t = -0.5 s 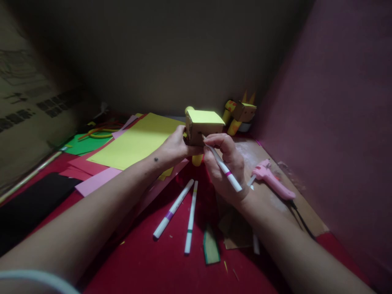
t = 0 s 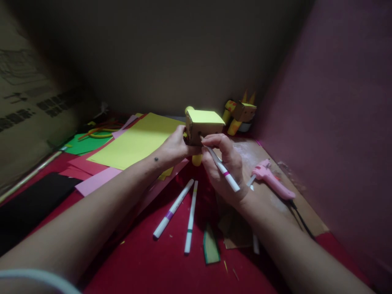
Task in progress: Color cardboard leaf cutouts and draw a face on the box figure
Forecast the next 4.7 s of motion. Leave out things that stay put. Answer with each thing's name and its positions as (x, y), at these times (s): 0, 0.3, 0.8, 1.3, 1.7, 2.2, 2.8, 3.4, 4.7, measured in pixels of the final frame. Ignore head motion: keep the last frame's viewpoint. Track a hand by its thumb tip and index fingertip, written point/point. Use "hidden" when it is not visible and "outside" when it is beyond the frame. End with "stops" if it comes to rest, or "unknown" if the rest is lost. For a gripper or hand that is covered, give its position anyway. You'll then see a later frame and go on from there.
white marker with magenta band: (221, 167) (222, 166) (221, 166) (219, 166) (220, 168) (225, 190) (268, 156) (263, 154) (244, 158)
right hand: (206, 150)/(204, 148) (206, 149)/(205, 146) (206, 148)/(204, 146) (206, 149)/(203, 147) (204, 153)/(203, 150) (206, 170)/(201, 167) (244, 138)/(244, 138) (241, 142)/(241, 141) (231, 143)/(229, 141)

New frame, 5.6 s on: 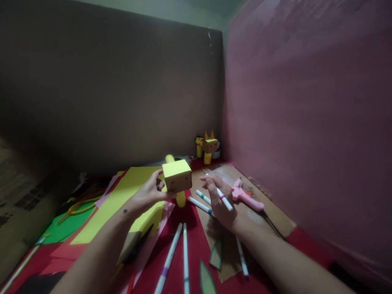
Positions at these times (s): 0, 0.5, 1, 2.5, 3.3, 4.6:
white marker with magenta band: (219, 192) (213, 203) (210, 208) (210, 212) (212, 200) (200, 235)
right hand: (208, 180)/(201, 180) (200, 194)/(197, 190) (198, 197)/(195, 196) (197, 202)/(194, 199) (193, 199)/(195, 197) (183, 243)/(187, 243)

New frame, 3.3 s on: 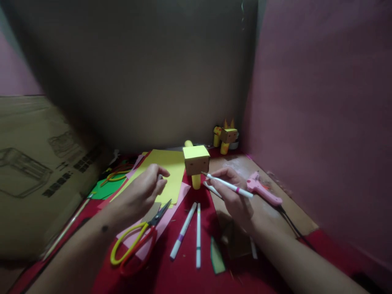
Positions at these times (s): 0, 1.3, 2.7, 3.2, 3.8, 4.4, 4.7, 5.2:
white marker with magenta band: (228, 185) (214, 213) (177, 200) (181, 203) stops
white marker with green and yellow bands: (198, 234) (198, 234) (198, 234) (198, 234) (198, 234) (198, 234) (199, 236) (222, 224)
left hand: (168, 179)/(169, 178) (194, 217)/(188, 224) (170, 205)/(165, 216) (174, 216)/(173, 213) (179, 215)/(179, 214) (183, 217)/(183, 222) (182, 218)/(183, 223) (182, 216)/(184, 201)
right hand: (210, 180)/(212, 179) (199, 215)/(201, 216) (240, 191)/(241, 189) (228, 213)/(225, 212) (218, 219)/(215, 225) (202, 226)/(198, 228) (197, 234)/(198, 235) (210, 220)/(211, 227)

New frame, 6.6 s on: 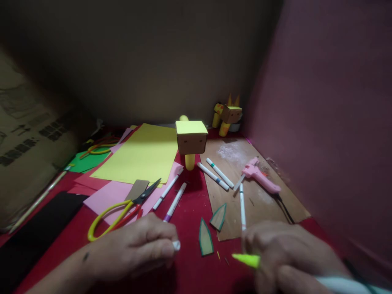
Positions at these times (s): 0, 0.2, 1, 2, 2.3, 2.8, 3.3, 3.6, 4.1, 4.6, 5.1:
white marker with green and yellow bands: (315, 279) (297, 239) (263, 163) (217, 192) (209, 195) (206, 205) (193, 211) (188, 214) (187, 209) (185, 202) (185, 202)
white marker with purple band: (175, 203) (175, 203) (175, 203) (175, 203) (175, 203) (175, 203) (173, 208) (182, 199) (194, 201) (212, 213) (293, 196)
small white marker cap: (176, 245) (162, 202) hidden (172, 206) (174, 208) hidden hidden hidden hidden hidden hidden
left hand: (184, 249)/(167, 272) (163, 202)/(164, 220) (166, 166)/(169, 165) (182, 218)/(184, 170) (181, 215)/(184, 168) (185, 217)/(190, 171) (167, 202)/(165, 202) (169, 212)/(172, 209) (179, 215)/(186, 191) (197, 241)/(193, 257) (177, 233)/(173, 250)

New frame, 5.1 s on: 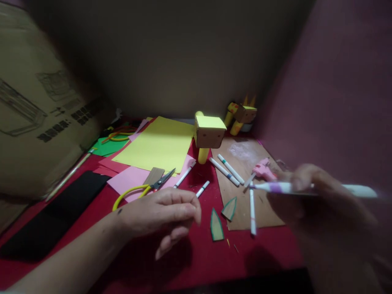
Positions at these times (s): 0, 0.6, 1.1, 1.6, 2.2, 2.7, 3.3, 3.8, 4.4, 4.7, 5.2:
white marker with purple band: (312, 189) (266, 182) (268, 183) (256, 174) (243, 161) (236, 155) (235, 156) (229, 161) stops
left hand: (199, 214)/(193, 229) (216, 214)/(212, 226) (209, 218)/(207, 228) (203, 210)/(203, 220) (203, 155)/(185, 127) (206, 153)/(202, 130) (208, 154)/(204, 140) stops
right hand: (321, 170)/(305, 185) (239, 179)/(240, 181) (242, 179)/(246, 185) (229, 172)/(232, 176) (225, 155)/(225, 156) (221, 150)/(220, 152) (221, 154)/(217, 154) (217, 158)/(215, 154) stops

